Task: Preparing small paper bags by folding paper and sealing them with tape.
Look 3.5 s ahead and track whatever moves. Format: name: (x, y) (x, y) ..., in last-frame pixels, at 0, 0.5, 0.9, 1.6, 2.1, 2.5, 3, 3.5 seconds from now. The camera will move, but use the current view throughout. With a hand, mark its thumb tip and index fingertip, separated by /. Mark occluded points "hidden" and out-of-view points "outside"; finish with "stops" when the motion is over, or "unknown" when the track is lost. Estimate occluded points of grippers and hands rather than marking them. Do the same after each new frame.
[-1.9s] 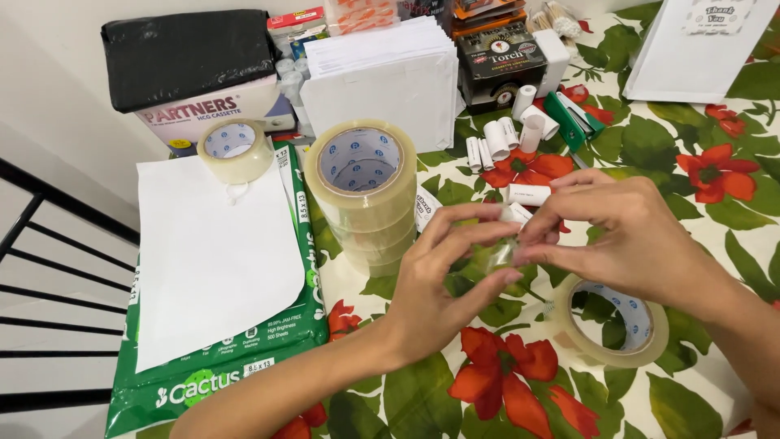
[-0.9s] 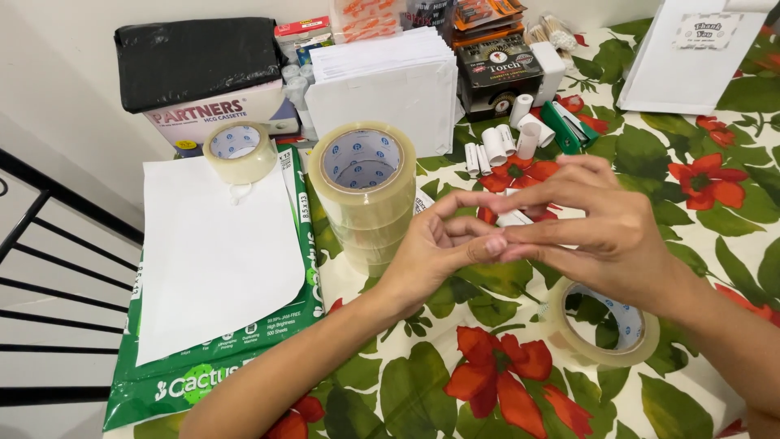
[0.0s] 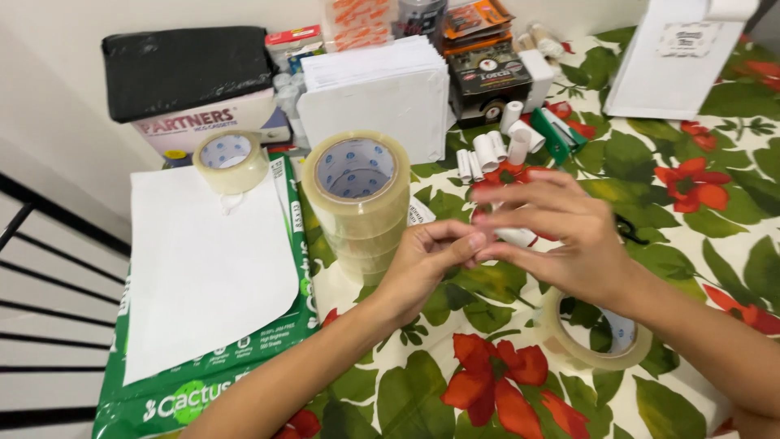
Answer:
scrap of clear tape: (483, 237) (471, 225) (471, 236) (482, 226) hidden hidden hidden hidden
left hand: (481, 240)/(488, 242) (470, 232)/(474, 224) (467, 225)/(477, 232) (465, 229)/(480, 220) (510, 327)/(515, 302) (505, 329)/(511, 310) stops
right hand: (480, 250)/(481, 220) (470, 226)/(479, 229) (472, 263)/(476, 196) (496, 224)/(495, 219) (582, 86)/(581, 92) (571, 102)/(571, 107) (573, 102)/(574, 105) (575, 83)/(565, 70)

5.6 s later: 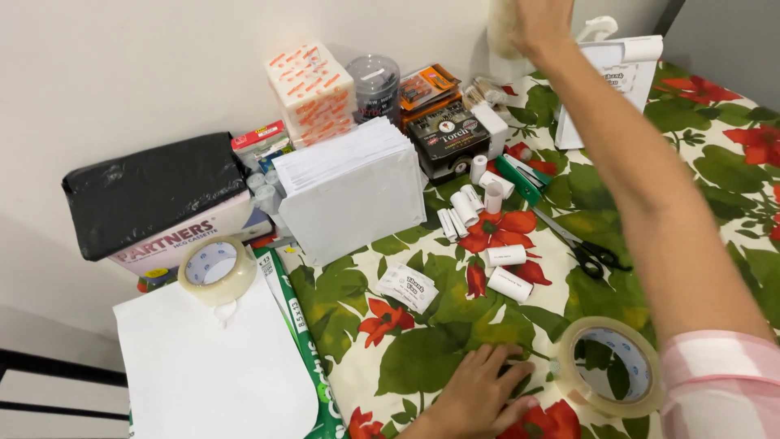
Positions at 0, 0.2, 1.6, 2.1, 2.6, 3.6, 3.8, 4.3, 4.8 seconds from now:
tall stack of clear tape rolls: (509, 29) (524, 36) (534, 135) stops
single roll of clear tape: (608, 368) (608, 368) (614, 377) (582, 345) (422, 377) (426, 373) (448, 368) (491, 318) (498, 298)
white folded paper bag: (356, 207) (356, 207) (356, 207) (356, 207) (356, 207) (356, 207) (356, 207) (370, 224) (367, 224)
left hand: (536, 401)/(531, 367) (540, 407)/(534, 372) outside/(585, 427) unknown
right hand: (540, 11)/(523, 11) (529, 42)/(526, 26) (604, 348)/(581, 319) (584, 317)/(576, 296) (432, 351)/(428, 336) (477, 409)/(444, 384) (494, 398)/(472, 387) (520, 362)/(507, 342) (527, 339)/(515, 317)

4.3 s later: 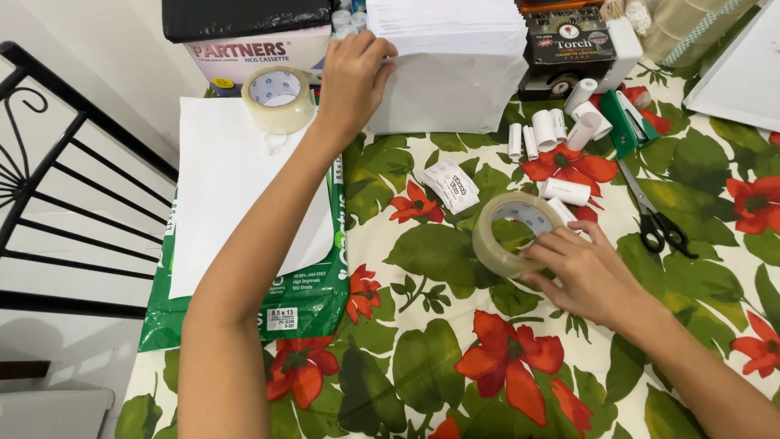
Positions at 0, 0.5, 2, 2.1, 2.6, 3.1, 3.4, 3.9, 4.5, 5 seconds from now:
single roll of clear tape: (518, 234) (534, 219) (542, 214) stops
white folded paper bag: (441, 93) (442, 78) (455, 319) (458, 320) (464, 336) (459, 336) (464, 331) (462, 322) (459, 326) (475, 313)
left hand: (387, 61)/(388, 57) (382, 27)/(386, 20) (378, 258)/(391, 243) (376, 259)/(391, 244) (356, 237)/(404, 252) (499, 265)/(507, 274) (512, 262)/(512, 268) (521, 268)/(521, 269) (521, 268)/(524, 271) (509, 265)/(517, 273)
right hand: (526, 281)/(523, 260) (543, 265)/(542, 242) (524, 249)/(519, 230) (526, 250)/(522, 232) (535, 267)/(531, 260) (516, 266)/(509, 250) (528, 260)/(515, 247) (534, 263)/(524, 254) (542, 254)/(529, 260) (545, 251)/(541, 253)

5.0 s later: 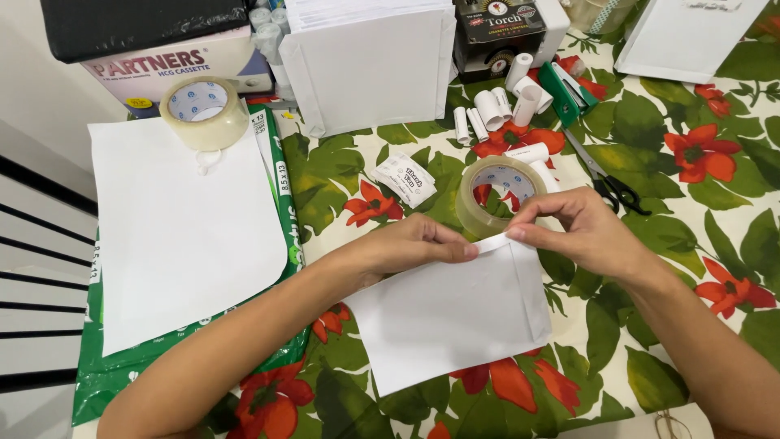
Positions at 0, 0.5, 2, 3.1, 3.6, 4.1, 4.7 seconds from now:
white folded paper bag: (451, 312) (449, 309) (446, 304) (449, 303) (452, 298) (455, 299) (468, 290)
left hand: (477, 257)/(486, 264) (493, 262)/(491, 262) (485, 265)/(464, 251) (485, 249)/(482, 262) (480, 254)/(473, 265) (467, 255)/(470, 256) (430, 250)/(426, 249)
right hand: (511, 236)/(507, 239) (512, 234)/(505, 238) (502, 246)/(493, 240) (494, 259)/(488, 232) (516, 246)/(507, 238) (523, 244)/(515, 241) (537, 222)/(529, 219)

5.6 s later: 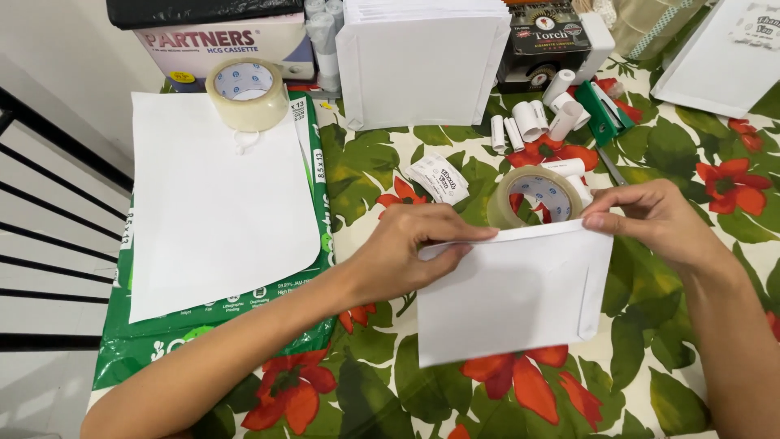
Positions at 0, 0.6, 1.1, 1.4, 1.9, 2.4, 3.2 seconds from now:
white folded paper bag: (512, 294) (520, 298) (526, 307) (530, 295) (510, 286) (509, 301) (461, 167)
left hand: (466, 246)/(491, 233) (450, 241)/(476, 232) (480, 259)/(472, 265) (458, 256)/(452, 262) (439, 241)/(438, 242) (455, 252)/(444, 258) (338, 178)/(343, 181)
right hand: (586, 225)/(581, 224) (598, 231)/(596, 231) (611, 245)/(603, 245) (619, 241)/(611, 238) (598, 236)/(586, 226) (469, 253)/(471, 255) (551, 209)/(531, 174)

